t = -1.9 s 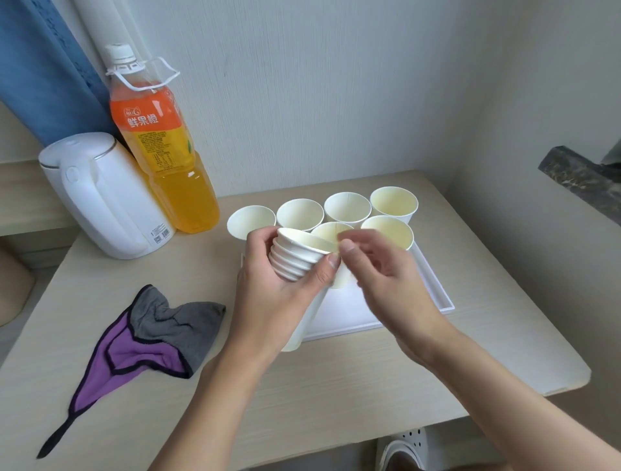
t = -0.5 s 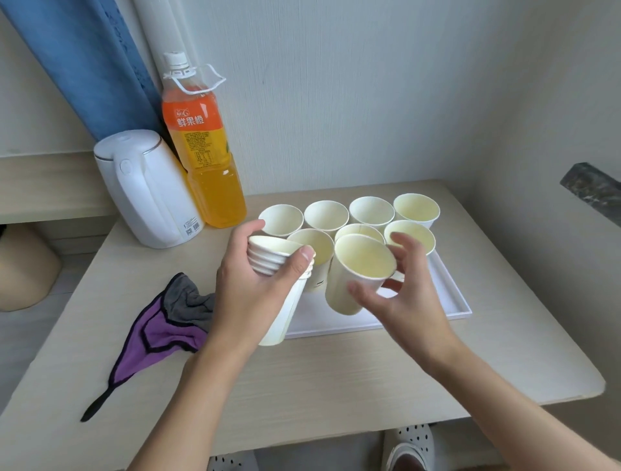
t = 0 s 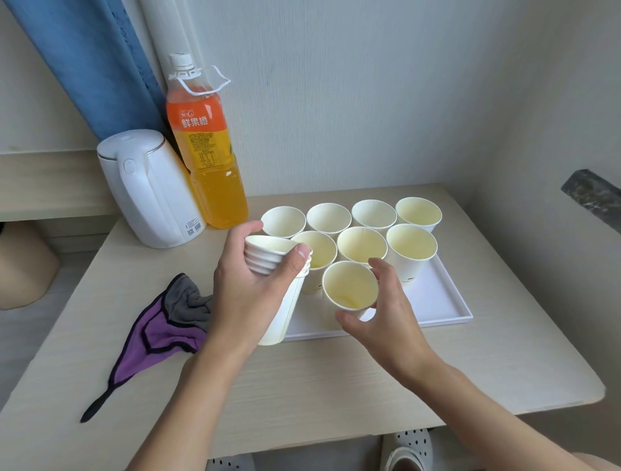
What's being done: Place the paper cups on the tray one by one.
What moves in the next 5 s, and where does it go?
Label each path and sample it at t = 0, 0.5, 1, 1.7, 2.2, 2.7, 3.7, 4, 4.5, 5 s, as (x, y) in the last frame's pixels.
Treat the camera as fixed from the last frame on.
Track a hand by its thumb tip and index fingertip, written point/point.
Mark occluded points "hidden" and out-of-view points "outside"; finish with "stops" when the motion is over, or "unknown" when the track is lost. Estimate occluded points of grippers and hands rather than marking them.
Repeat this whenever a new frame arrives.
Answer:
stack of white paper cups: (276, 288) (283, 287) (298, 282) (293, 277) (301, 294) (303, 285) (311, 286) (313, 286) stops
white paper cup: hidden hidden hidden (303, 244) (336, 232) (428, 226) (397, 287) stops
left hand: (304, 251)/(270, 224) (314, 250)/(272, 215) (332, 262)/(289, 227) (338, 263)/(302, 227) (342, 270)/(318, 239) (338, 256)/(316, 229) (344, 253)/(321, 231) stops
right hand: (335, 312)/(366, 259) (357, 299)/(372, 251) (357, 267)/(342, 245) (340, 255)/(324, 268) (387, 234)/(361, 239) (417, 245)/(456, 205) (382, 304)/(410, 262) (382, 303)/(408, 264) (380, 305)/(405, 269) (381, 316)/(423, 265)

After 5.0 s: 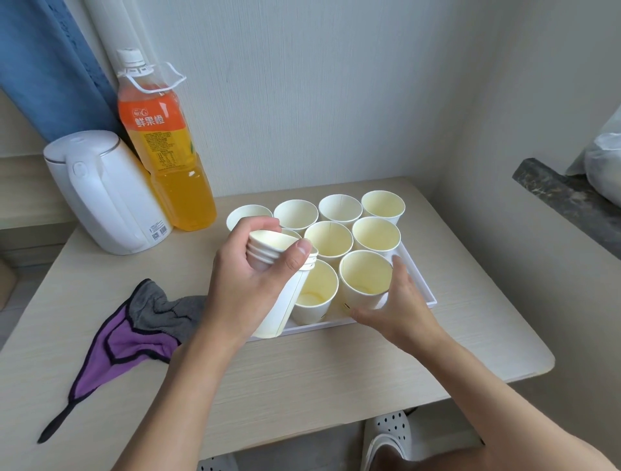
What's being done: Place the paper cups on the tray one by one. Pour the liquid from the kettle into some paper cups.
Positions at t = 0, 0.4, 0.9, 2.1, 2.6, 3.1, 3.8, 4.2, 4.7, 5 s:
stack of white paper cups: (278, 283) (264, 260) (249, 163) (253, 181) (254, 176) stops
white electric kettle: (107, 193) (107, 193) (107, 193) (107, 193) (102, 196) (113, 196) (131, 159) (297, 133) (342, 138) (348, 145)
left hand: (305, 244)/(285, 228) (253, 199)/(225, 181) (194, 226)/(206, 228) (184, 247)/(174, 235) (94, 250)/(85, 229) (87, 257)/(87, 237) (45, 196)/(33, 185) (271, 181)/(232, 159) (327, 182)/(283, 142) (333, 192)/(292, 155)
right hand: (348, 308)/(388, 256) (249, 264)/(255, 211) (233, 159)/(253, 160) (251, 169)/(255, 171) (41, 176)/(89, 177) (66, 190)/(88, 193) (127, 111)/(112, 98) (331, 51)/(308, 45) (376, 54)/(363, 57) (345, 61)/(346, 64)

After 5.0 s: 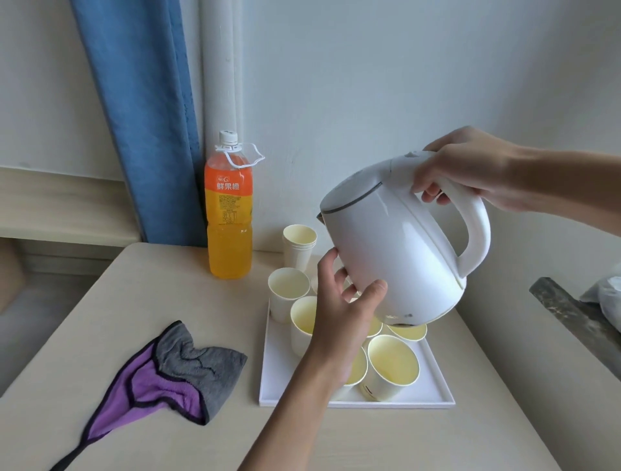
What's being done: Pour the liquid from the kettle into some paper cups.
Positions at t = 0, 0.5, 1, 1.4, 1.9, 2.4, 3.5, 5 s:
white electric kettle: (395, 241) (393, 246) (394, 254) (392, 256) (391, 256) (397, 262) stops
left hand: (387, 286)/(353, 245) (378, 297)/(353, 258) (376, 307)/(353, 269) (376, 307)/(354, 271) (373, 311)/(353, 274) (377, 321)/(356, 279) stops
right hand: (417, 190)/(414, 189) (403, 194)/(407, 189) (384, 192)/(389, 196) (377, 197)/(383, 203) (378, 195)/(384, 202) (386, 198)/(391, 203) (393, 206)/(390, 201) (383, 204)/(383, 199)

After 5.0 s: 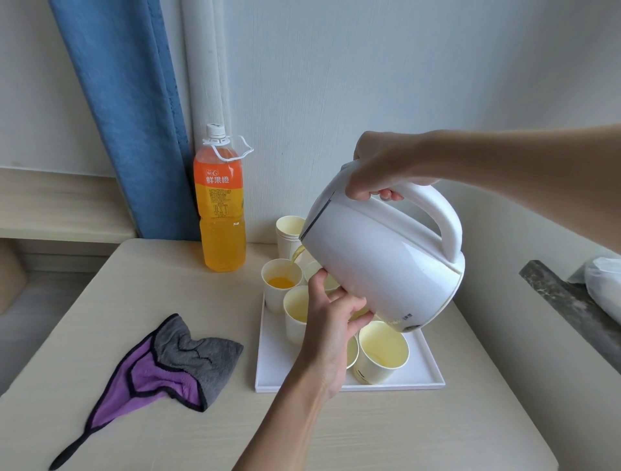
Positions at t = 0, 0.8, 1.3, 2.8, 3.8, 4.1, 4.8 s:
white electric kettle: (384, 251) (382, 249) (381, 249) (378, 244) (421, 262) (424, 263) (428, 264)
left hand: (363, 306)/(345, 266) (361, 305)/(344, 268) (362, 305)/(345, 269) (355, 293)/(338, 253) (397, 317)/(380, 277) (400, 318)/(382, 278) (402, 319)/(387, 279)
right hand: (368, 193)/(368, 189) (365, 193)/(366, 188) (362, 191)/(363, 188) (377, 191)/(379, 188) (404, 205)/(402, 200) stops

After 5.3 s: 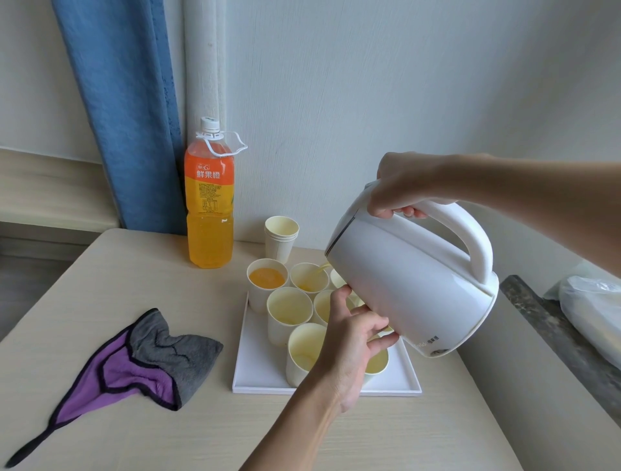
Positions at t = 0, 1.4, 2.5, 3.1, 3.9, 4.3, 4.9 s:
white electric kettle: (413, 273) (412, 270) (404, 265) (401, 262) (410, 269) (438, 279) (441, 275)
left hand: (384, 327)/(372, 285) (388, 322)/(374, 283) (383, 320)/(372, 282) (382, 320)/(375, 282) (379, 318)/(368, 280) (408, 328)/(399, 290) (413, 320)/(409, 286)
right hand: (392, 210)/(392, 207) (382, 208)/(382, 202) (369, 204)/(366, 198) (359, 204)/(356, 200) (392, 207)/(393, 204) (412, 216)/(409, 214) (410, 212)/(400, 211)

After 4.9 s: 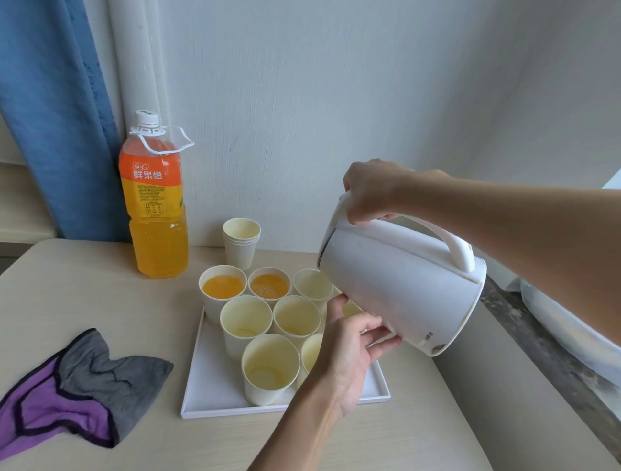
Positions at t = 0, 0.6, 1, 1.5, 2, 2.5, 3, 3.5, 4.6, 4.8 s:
white electric kettle: (402, 276) (397, 275) (391, 272) (388, 273) (387, 272) (384, 270) (387, 269) (395, 275) (116, 314) (101, 310)
left hand: (375, 325)/(371, 288) (377, 324)/(370, 290) (378, 323)/(370, 287) (380, 324)/(371, 288) (380, 321)/(371, 286) (382, 315)/(372, 286) (383, 315)/(375, 287) (381, 322)/(367, 286) (105, 407)/(123, 385) (108, 407)/(119, 382)
right hand: (367, 210)/(358, 209) (361, 207)/(347, 203) (352, 197)/(339, 201) (348, 197)/(333, 199) (344, 198)/(326, 196) (345, 197)/(333, 202) (346, 195)/(332, 201) (354, 193)/(349, 193) (153, 238)/(183, 208) (128, 256)/(158, 219)

